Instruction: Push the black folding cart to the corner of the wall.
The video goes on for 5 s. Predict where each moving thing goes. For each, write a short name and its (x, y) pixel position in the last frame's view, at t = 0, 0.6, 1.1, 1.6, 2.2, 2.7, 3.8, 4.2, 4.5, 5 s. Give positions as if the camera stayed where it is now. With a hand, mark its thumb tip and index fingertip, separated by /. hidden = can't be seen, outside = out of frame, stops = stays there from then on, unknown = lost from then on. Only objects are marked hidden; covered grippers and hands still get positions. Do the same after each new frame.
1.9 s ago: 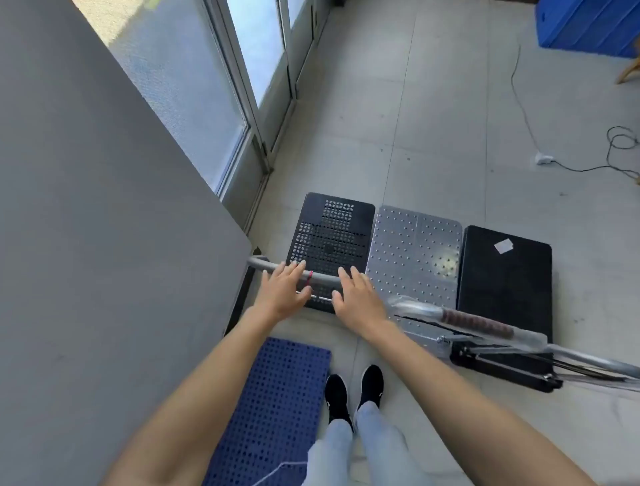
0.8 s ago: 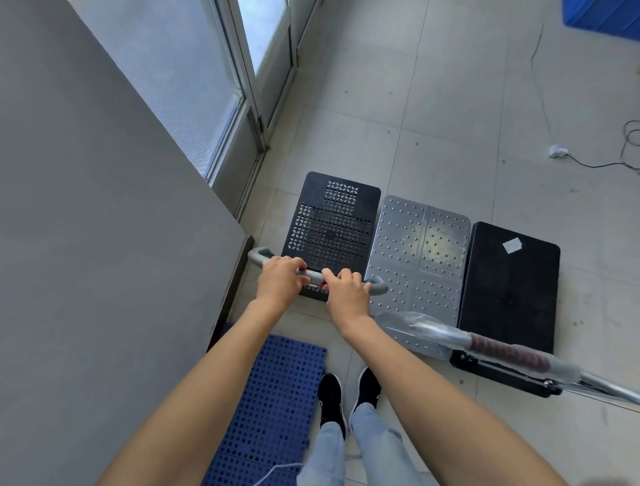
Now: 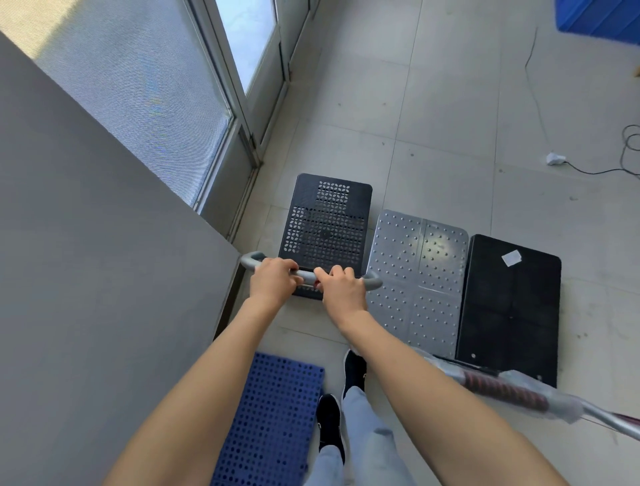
black perforated folding cart: (326, 234) (332, 192) (321, 163) (305, 120) (326, 71) (333, 27) outside outside outside outside
left hand: (299, 277)/(296, 268) (296, 243)/(292, 237) (292, 207)/(289, 205) (283, 165)/(281, 159) (301, 116)/(298, 113) (318, 60)/(314, 65) outside outside outside outside
right hand: (323, 282)/(323, 277) (321, 240)/(320, 237) (315, 212)/(314, 204) (307, 167)/(306, 162) (323, 123)/(323, 119) (337, 81)/(336, 72) outside outside outside outside

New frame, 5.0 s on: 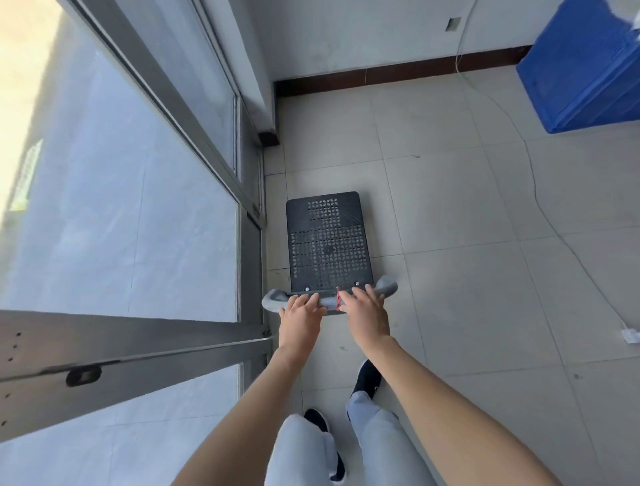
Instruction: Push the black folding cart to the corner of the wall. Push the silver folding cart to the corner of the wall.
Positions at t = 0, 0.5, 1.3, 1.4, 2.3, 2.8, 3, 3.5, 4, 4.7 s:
black perforated folding cart: (328, 250) (319, 196) (307, 113) (308, 102) (287, 29) (293, 3) (294, 2) (281, 3) (314, 113) (314, 113)
left hand: (320, 309)/(316, 300) (314, 246)/(310, 244) (300, 150)/(298, 151) (300, 137)/(298, 138) (283, 60)/(281, 62) (282, 35)/(280, 36) (283, 37)/(281, 36) (285, 34)/(283, 37) (320, 10)/(327, 11) (466, 139)/(489, 139)
right hand: (353, 310)/(345, 296) (348, 252)/(339, 240) (329, 166)/(323, 155) (328, 154)/(323, 143) (312, 73)/(302, 65) (307, 43)/(300, 34) (307, 42)/(300, 32) (302, 35)/(298, 33) (334, 18)/(341, 12) (463, 179)/(483, 187)

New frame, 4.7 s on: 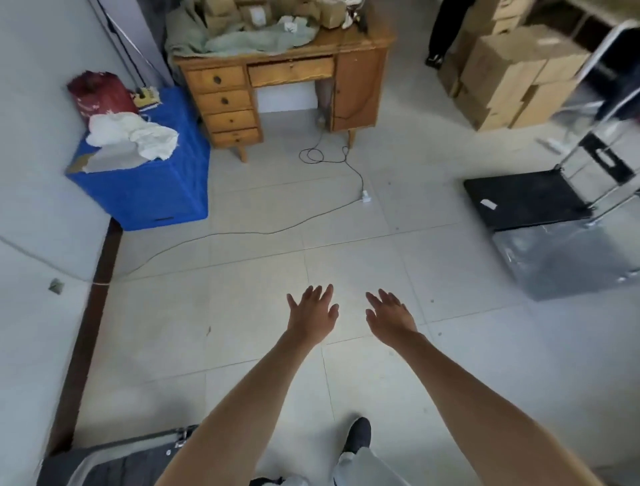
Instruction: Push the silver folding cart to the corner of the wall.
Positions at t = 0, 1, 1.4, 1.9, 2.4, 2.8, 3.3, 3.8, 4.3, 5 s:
left hand: (334, 305)/(328, 285) (579, 233)/(576, 219) outside outside outside outside outside outside outside outside
right hand: (370, 310)/(369, 293) (625, 258)/(632, 250) outside outside outside outside outside outside outside outside

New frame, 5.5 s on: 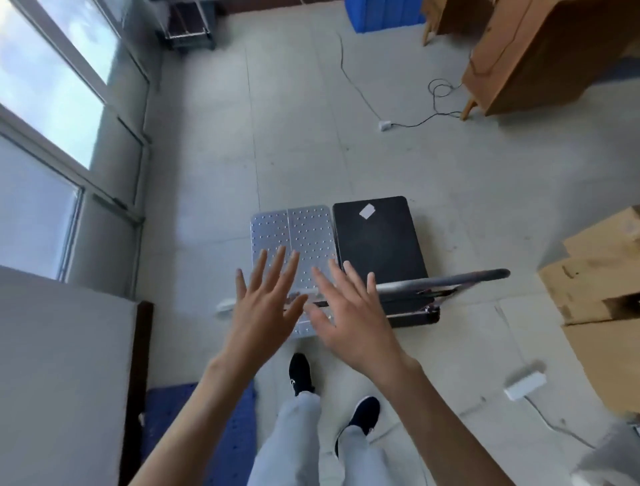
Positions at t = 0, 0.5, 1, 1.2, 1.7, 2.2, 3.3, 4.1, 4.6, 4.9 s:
silver studded folding cart: (296, 259) (296, 259) (293, 267) (293, 268) (293, 264) (292, 247) (284, 182) (273, 137) (268, 112) (264, 98)
left hand: (305, 296)/(295, 252) (273, 310)/(269, 287) (268, 300)/(268, 287) (267, 288)/(267, 275) (263, 268)/(262, 260) (263, 228)/(264, 227) (259, 120)/(259, 120) (246, 53)/(245, 53) (242, 17)/(242, 20) outside/(236, 1)
right hand: (307, 302)/(312, 263) (286, 309)/(287, 285) (278, 299)/(281, 282) (277, 287)/(280, 270) (275, 275)/(276, 258) (286, 243)/(276, 227) (270, 126)/(269, 122) (256, 57)/(258, 54) (253, 25)/(252, 21) (248, 6)/(247, 2)

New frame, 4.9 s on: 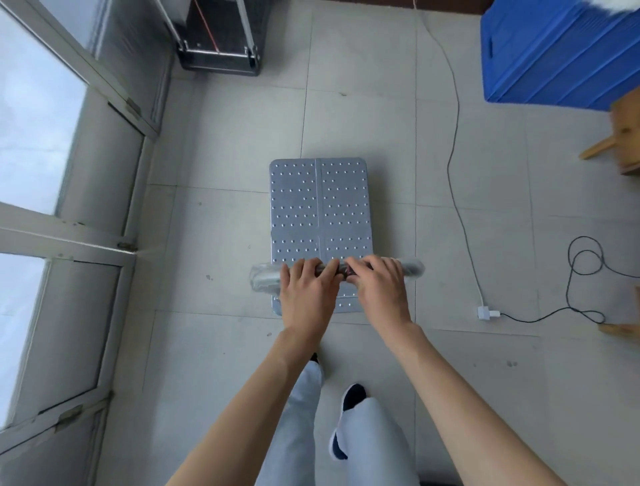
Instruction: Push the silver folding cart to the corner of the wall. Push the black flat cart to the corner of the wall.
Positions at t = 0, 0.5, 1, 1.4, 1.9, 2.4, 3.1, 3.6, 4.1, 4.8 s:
silver studded folding cart: (321, 229) (318, 176) (317, 128) (315, 94) (320, 52) (319, 24) (319, 14) (319, 10) (314, 33) (314, 33)
left hand: (333, 272)/(329, 268) (313, 159)/(311, 155) (311, 62)/(309, 59) outside outside outside outside outside outside outside
right hand: (352, 276)/(353, 267) (334, 163)/(335, 159) (332, 71)/(329, 63) (332, 17)/outside outside outside outside outside outside outside

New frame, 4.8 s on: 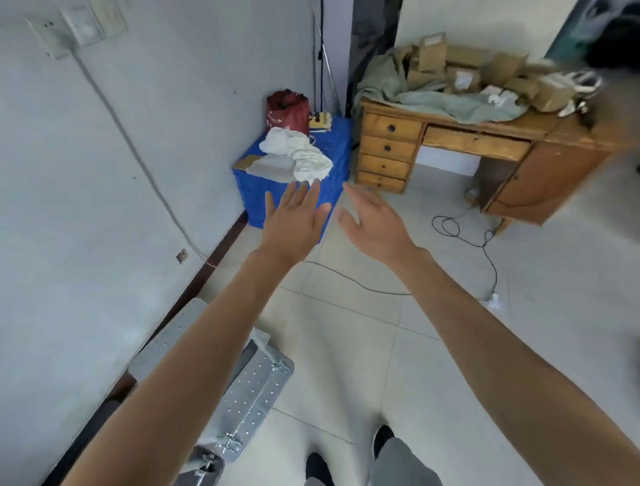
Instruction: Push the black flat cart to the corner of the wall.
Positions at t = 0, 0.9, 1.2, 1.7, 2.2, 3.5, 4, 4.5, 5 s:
left hand: (325, 204)/(314, 179) outside outside outside unknown
right hand: (341, 208)/(348, 182) outside outside outside unknown

